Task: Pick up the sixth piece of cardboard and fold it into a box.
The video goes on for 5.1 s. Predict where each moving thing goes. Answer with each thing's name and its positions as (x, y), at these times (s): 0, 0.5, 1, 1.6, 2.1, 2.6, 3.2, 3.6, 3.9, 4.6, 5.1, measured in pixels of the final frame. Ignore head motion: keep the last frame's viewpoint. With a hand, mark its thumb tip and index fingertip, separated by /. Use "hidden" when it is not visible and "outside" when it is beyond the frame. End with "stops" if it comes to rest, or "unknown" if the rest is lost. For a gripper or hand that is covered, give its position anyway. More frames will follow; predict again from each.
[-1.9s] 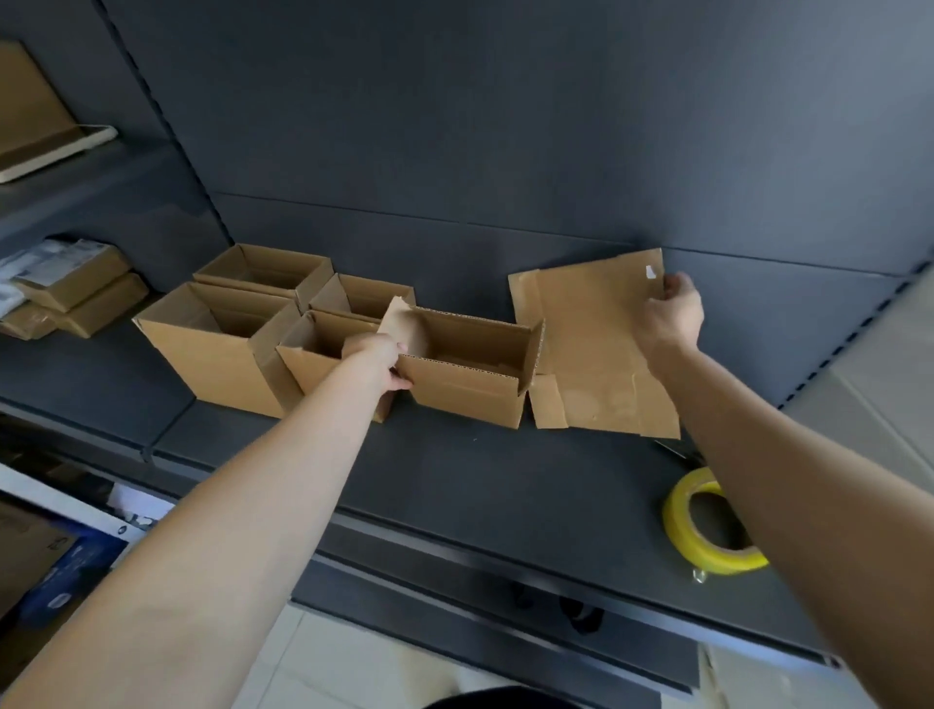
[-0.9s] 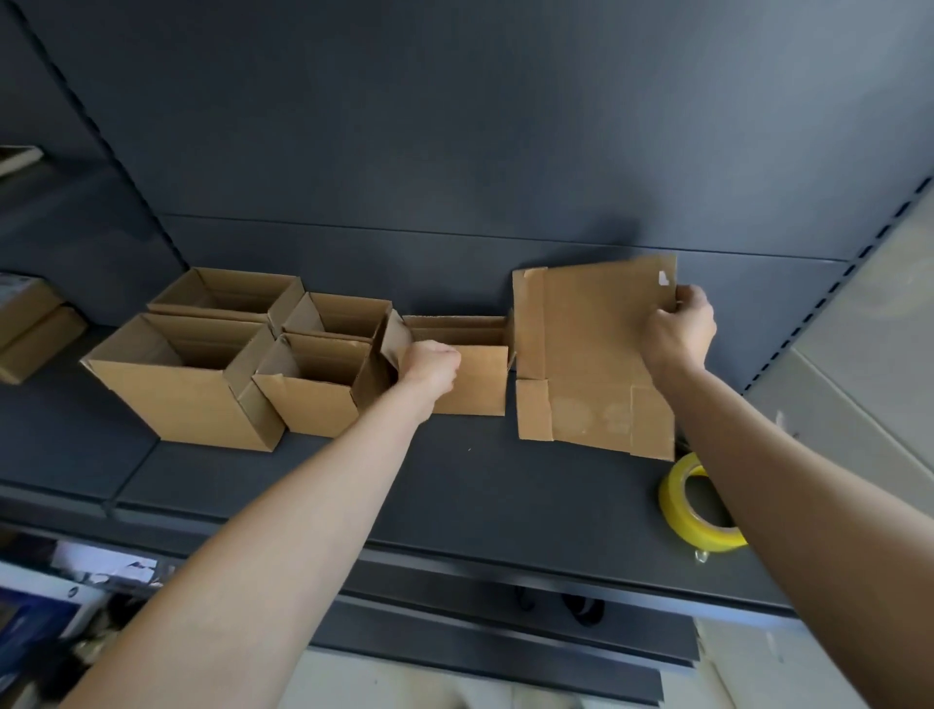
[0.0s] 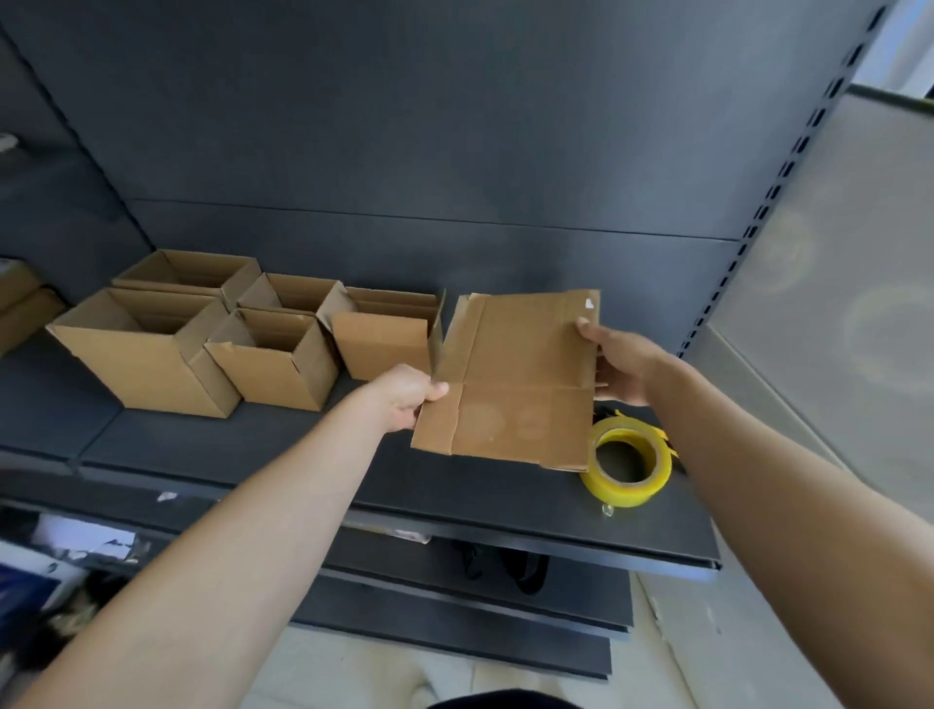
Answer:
flat cardboard box with white sticker: (518, 379) (542, 404) (489, 411) (484, 403) (489, 403) (499, 404) (502, 408) (508, 413) stops
left hand: (447, 391)/(449, 390) (471, 399)/(439, 390) (418, 378)/(402, 377) (420, 351)/(407, 359) (429, 350)/(408, 355) (440, 362)/(426, 359) (447, 369)/(432, 365) (457, 368)/(437, 369) (461, 358)/(434, 365) (456, 366)/(430, 373) (476, 384)/(441, 376)
right hand: (572, 323)/(569, 348) (587, 370)/(561, 352) (517, 361)/(507, 354) (523, 331)/(566, 324) (518, 356)/(539, 312) (539, 329)/(526, 338) (534, 336)/(535, 339) (535, 337)/(546, 346) (538, 335)/(547, 349) (534, 338)/(540, 353) (530, 342)/(539, 354)

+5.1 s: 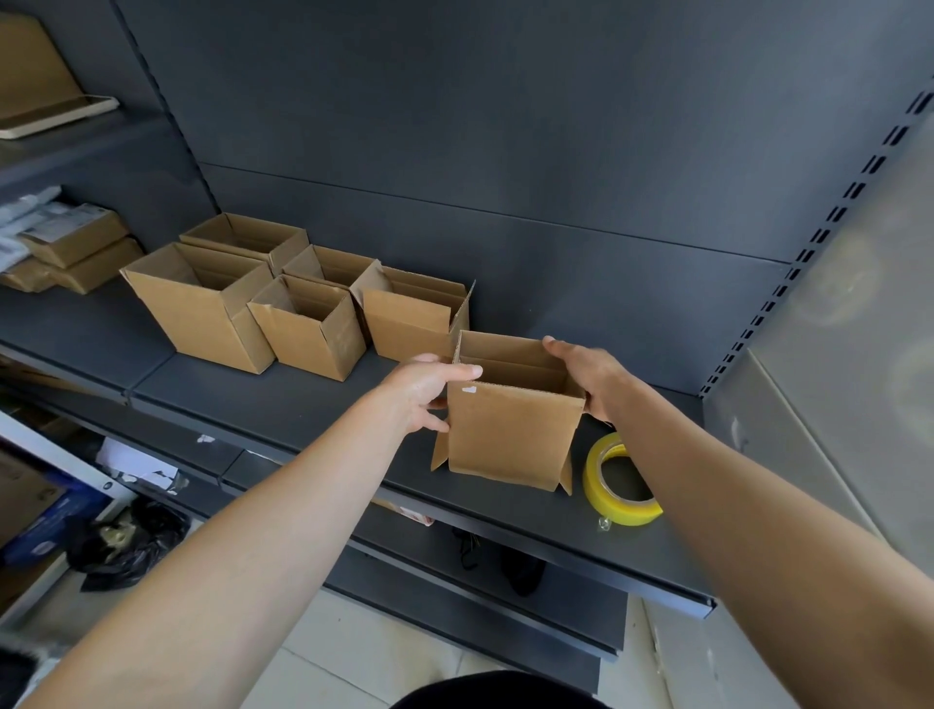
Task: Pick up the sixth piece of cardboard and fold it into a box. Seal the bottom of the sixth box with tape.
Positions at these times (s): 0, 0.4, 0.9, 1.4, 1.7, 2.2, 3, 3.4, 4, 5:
flat cardboard box with white sticker: (512, 411) (511, 423) (506, 431) (510, 431) (510, 428) (510, 434) (511, 436) (512, 438) (505, 447) (521, 445)
yellow tape roll: (628, 479) (628, 479) (628, 479) (628, 479) (628, 479) (628, 479) (634, 475) (635, 453) (540, 409) (543, 391)
left hand: (483, 374)/(454, 362) (473, 397)/(484, 383) (479, 420)/(470, 386) (486, 418)/(479, 389) (491, 409)/(489, 396) (486, 411)/(478, 371) (492, 404)/(489, 396) (491, 400)/(490, 398) (474, 385)/(488, 393) (485, 381)/(491, 389)
right hand: (546, 341)/(555, 355) (533, 347)/(555, 361) (551, 386)/(534, 379) (548, 394)/(540, 381) (563, 353)/(534, 382) (539, 403)/(530, 383) (635, 498)/(616, 493) (635, 453)/(640, 454) (508, 354)/(526, 367) (514, 359)/(546, 371)

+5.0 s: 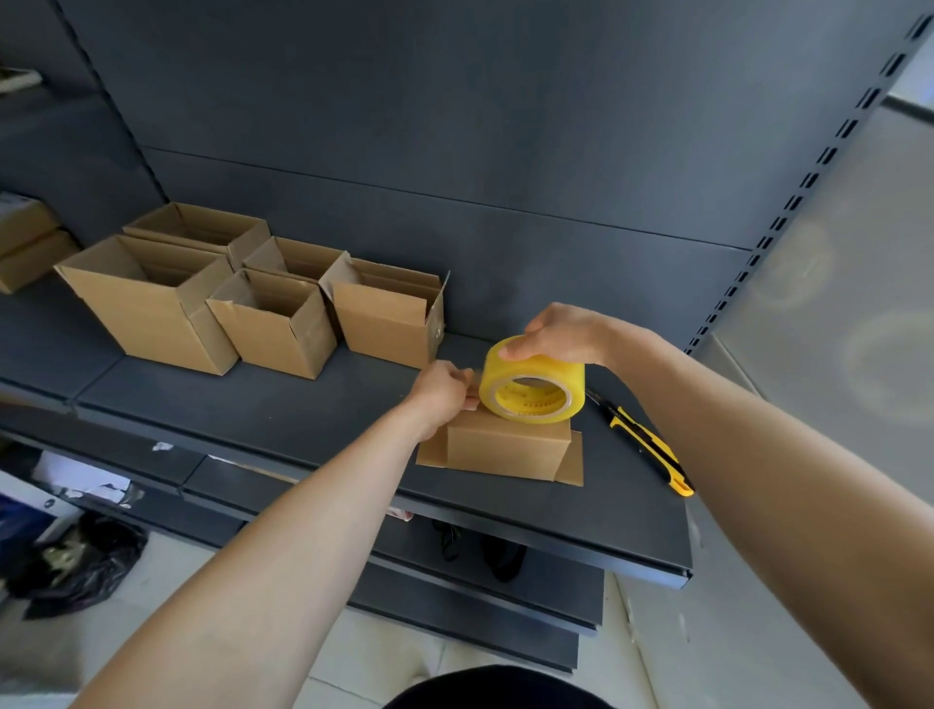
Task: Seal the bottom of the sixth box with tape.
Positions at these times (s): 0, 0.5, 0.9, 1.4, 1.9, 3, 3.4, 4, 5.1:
flat cardboard box with white sticker: (505, 436) (516, 435) (516, 435) (516, 432) (517, 432) (535, 425) (543, 426) (544, 424) (545, 405)
yellow tape roll: (533, 382) (535, 387) (524, 386) (522, 384) (525, 385) (642, 404) (649, 424) (648, 436) (614, 478)
left hand: (465, 373)/(471, 381) (426, 378)/(429, 388) (438, 396)/(443, 409) (451, 418)/(443, 422) (472, 377)/(484, 372) (481, 374)/(493, 368) (483, 377)/(493, 371) (488, 378)/(472, 372) (574, 403)/(550, 370)
right hand: (497, 350)/(528, 361) (472, 377)/(493, 352) (466, 377)/(487, 359) (469, 371)/(491, 361) (463, 368)/(493, 360) (565, 382)/(617, 380) (568, 403)/(621, 397) (567, 411)/(618, 416) (586, 433)/(583, 454)

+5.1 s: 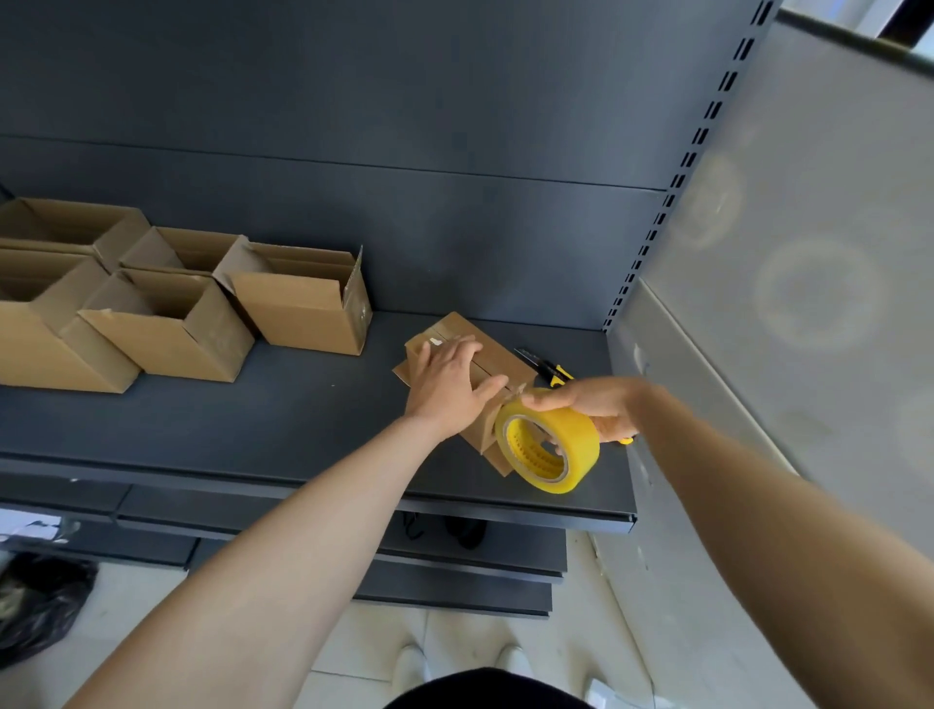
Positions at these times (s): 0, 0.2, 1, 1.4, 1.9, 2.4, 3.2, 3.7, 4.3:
flat cardboard box with white sticker: (470, 380) (472, 381) (468, 362) (470, 359) (463, 347) stops
yellow tape roll: (547, 443) (549, 456) (497, 449) (495, 450) (490, 439) (482, 437) (463, 441) (456, 441) (444, 442)
yellow and black utility knife: (569, 386) (569, 386) (569, 386) (569, 386) (569, 386) (576, 384) (583, 382) (566, 382) (520, 389)
left hand: (505, 371)/(479, 339) (525, 393)/(478, 342) (485, 377)/(485, 335) (492, 390)/(477, 332) (470, 390)/(454, 404) (476, 389)/(467, 395) (467, 382)/(443, 400) (464, 383)/(447, 400) (449, 389)/(433, 400)
right hand: (517, 401)/(521, 421) (514, 428)/(525, 443) (470, 425)/(477, 436) (481, 445)/(476, 443) (484, 446)/(470, 438) (479, 364)/(493, 329) (587, 416)/(604, 390) (560, 396)/(555, 381) (538, 405)/(518, 384)

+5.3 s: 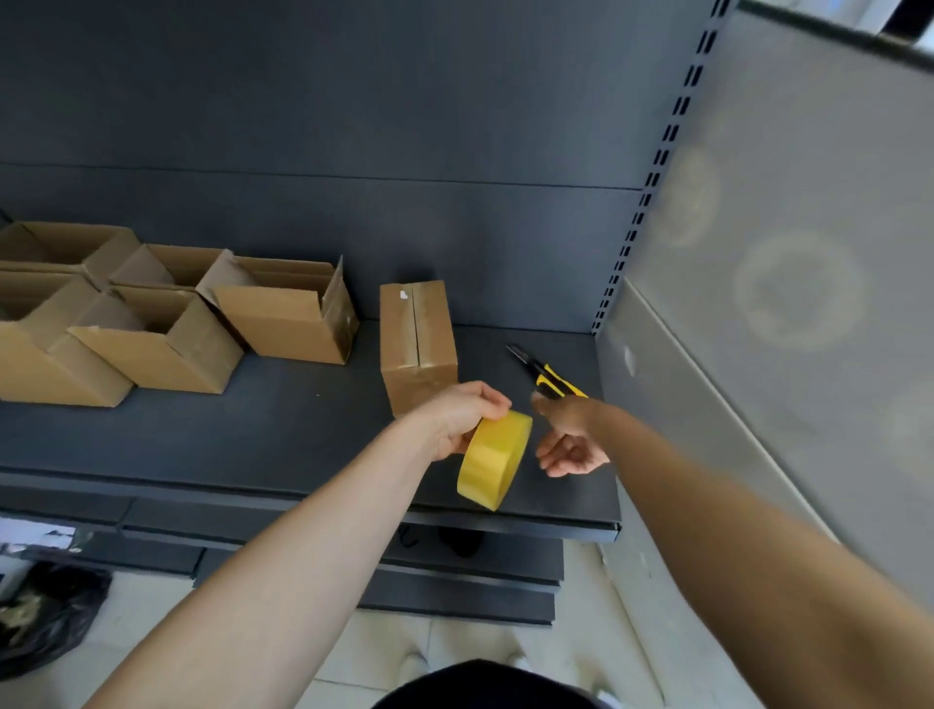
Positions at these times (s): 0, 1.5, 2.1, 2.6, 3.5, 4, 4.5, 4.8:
flat cardboard box with white sticker: (417, 345) (417, 345) (417, 345) (417, 345) (414, 351) (395, 362) (402, 365) (408, 375)
yellow tape roll: (493, 459) (569, 366) (557, 380) (555, 382) (547, 422) stops
left hand: (505, 413)/(510, 408) (514, 345)/(518, 315) (544, 355)/(547, 364) (538, 377)/(518, 379) (417, 372)/(416, 383) (391, 364)/(389, 378) (372, 379)/(364, 388) (366, 386)/(346, 383)
right hand: (531, 393)/(536, 456) (597, 331)/(591, 338) (585, 344)/(581, 348) (585, 348)/(584, 356) (510, 369)/(521, 365) (405, 307)/(426, 280) (424, 302)/(443, 312) (444, 316)/(460, 316)

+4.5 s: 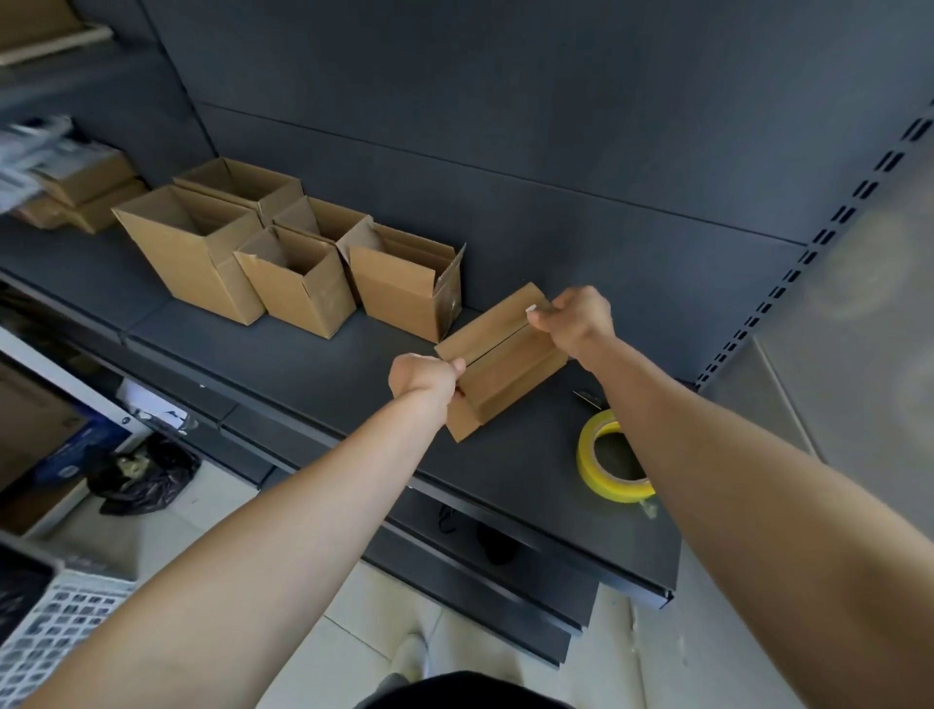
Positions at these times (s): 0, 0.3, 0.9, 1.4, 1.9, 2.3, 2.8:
flat cardboard box with white sticker: (499, 360) (501, 366) (501, 357) (394, 372) (369, 352) (345, 315) (352, 299)
left hand: (461, 365)/(452, 371) (455, 370)/(437, 362) (442, 373)/(431, 346) (358, 313)/(347, 343) (344, 323)/(344, 326) (327, 290)/(327, 299) (335, 268)/(326, 294)
right hand: (531, 306)/(547, 320) (547, 325)/(562, 329) (559, 385)/(558, 369) (444, 330)/(457, 368) (436, 328)/(458, 352) (409, 277)/(416, 326) (413, 257)/(419, 304)

